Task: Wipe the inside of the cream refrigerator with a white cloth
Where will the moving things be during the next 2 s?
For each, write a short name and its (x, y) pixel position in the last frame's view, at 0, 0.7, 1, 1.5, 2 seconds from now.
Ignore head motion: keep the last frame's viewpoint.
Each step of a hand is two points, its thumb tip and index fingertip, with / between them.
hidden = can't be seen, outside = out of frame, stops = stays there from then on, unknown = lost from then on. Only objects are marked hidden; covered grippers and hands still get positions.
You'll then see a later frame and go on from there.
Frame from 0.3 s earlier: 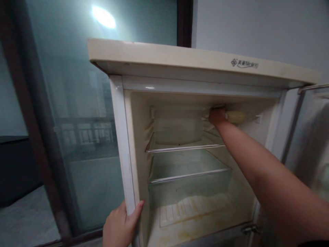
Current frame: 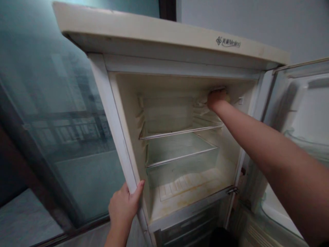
white cloth: (215, 95) (230, 106) (227, 109) (230, 107) (231, 107)
right hand: (210, 98)/(213, 94) (228, 115)/(232, 111) (230, 114)/(233, 103) (226, 112)/(232, 103) (229, 111)/(234, 106)

